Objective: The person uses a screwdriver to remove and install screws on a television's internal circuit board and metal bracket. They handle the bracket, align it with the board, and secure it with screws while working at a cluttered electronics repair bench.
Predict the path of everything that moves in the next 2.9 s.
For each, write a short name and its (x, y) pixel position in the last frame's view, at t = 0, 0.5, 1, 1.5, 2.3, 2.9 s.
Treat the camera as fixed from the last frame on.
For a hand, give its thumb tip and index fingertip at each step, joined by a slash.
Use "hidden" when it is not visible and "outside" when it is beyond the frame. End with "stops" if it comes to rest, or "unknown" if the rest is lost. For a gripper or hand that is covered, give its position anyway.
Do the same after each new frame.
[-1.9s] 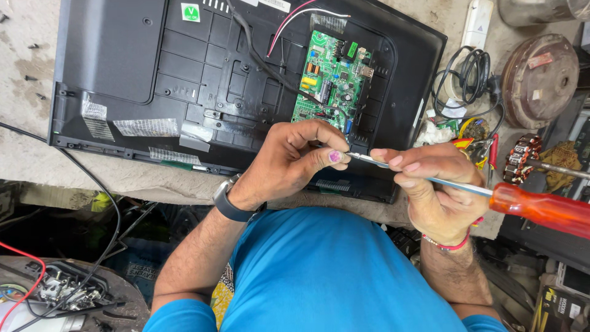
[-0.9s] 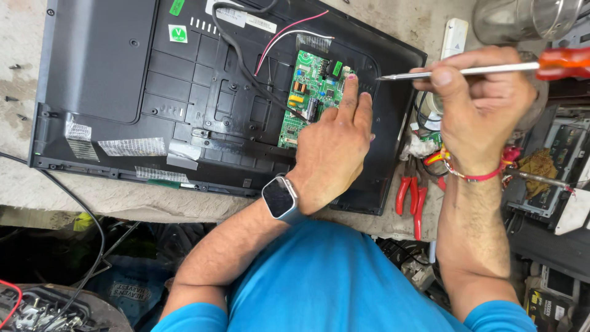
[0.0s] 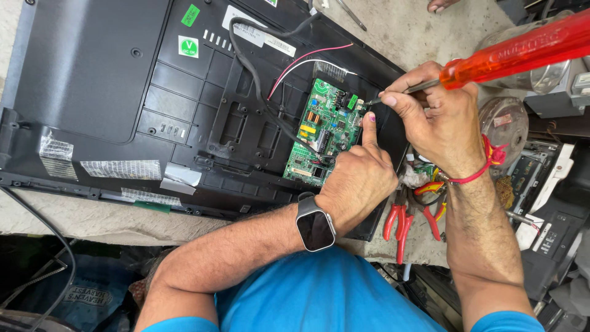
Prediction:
red-handled screwdriver: (452, 76) (430, 65) (462, 64) (434, 94) (396, 73) (499, 35)
small black screw: (367, 103) (361, 105) (360, 102) (359, 100) (353, 99) hidden
right hand: (388, 92)/(397, 97) (385, 86)/(387, 84) (402, 80)/(411, 80) (386, 95)/(395, 91) (379, 86)/(380, 68) (424, 67)/(437, 57)

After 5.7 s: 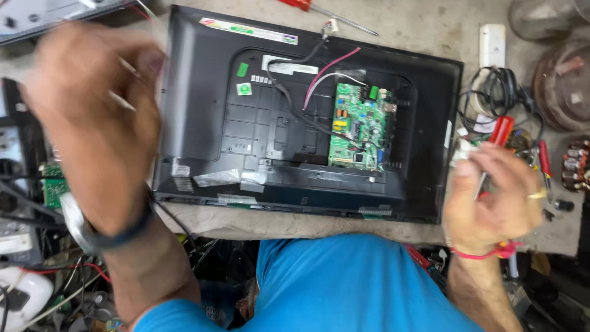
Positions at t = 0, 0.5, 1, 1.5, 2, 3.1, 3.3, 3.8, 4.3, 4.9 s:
red-handled screwdriver: (494, 148) (486, 179) stops
red and white wire with white connector: hidden (357, 214) (374, 201) (375, 182) (401, 146) (401, 150) (402, 147) (362, 146) (379, 153) (398, 143)
right hand: (455, 173)/(475, 168) (355, 224)/(351, 203) (375, 195)/(367, 186) (386, 179)/(381, 170) (393, 104)/(393, 99) (401, 109)/(402, 101) (399, 111)/(408, 98) (378, 129)/(373, 106) (372, 169)/(370, 164) (375, 174)/(379, 160)

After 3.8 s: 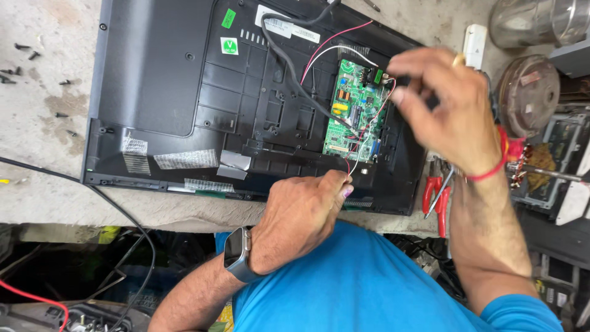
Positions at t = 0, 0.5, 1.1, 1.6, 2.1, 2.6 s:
red and white wire with white connector: (372, 122) (390, 132) (414, 123) (408, 108) (398, 110) (393, 103)
left hand: (347, 192)/(342, 182) (336, 184)/(325, 138) (393, 142)/(398, 135) (390, 141)/(393, 134) (381, 129)/(384, 119) (380, 140)/(388, 122)
right hand: (389, 104)/(390, 75) (373, 148)/(371, 142) (378, 153)/(384, 138) (400, 133)/(417, 98) (404, 130)/(412, 106) (386, 132)/(406, 116)

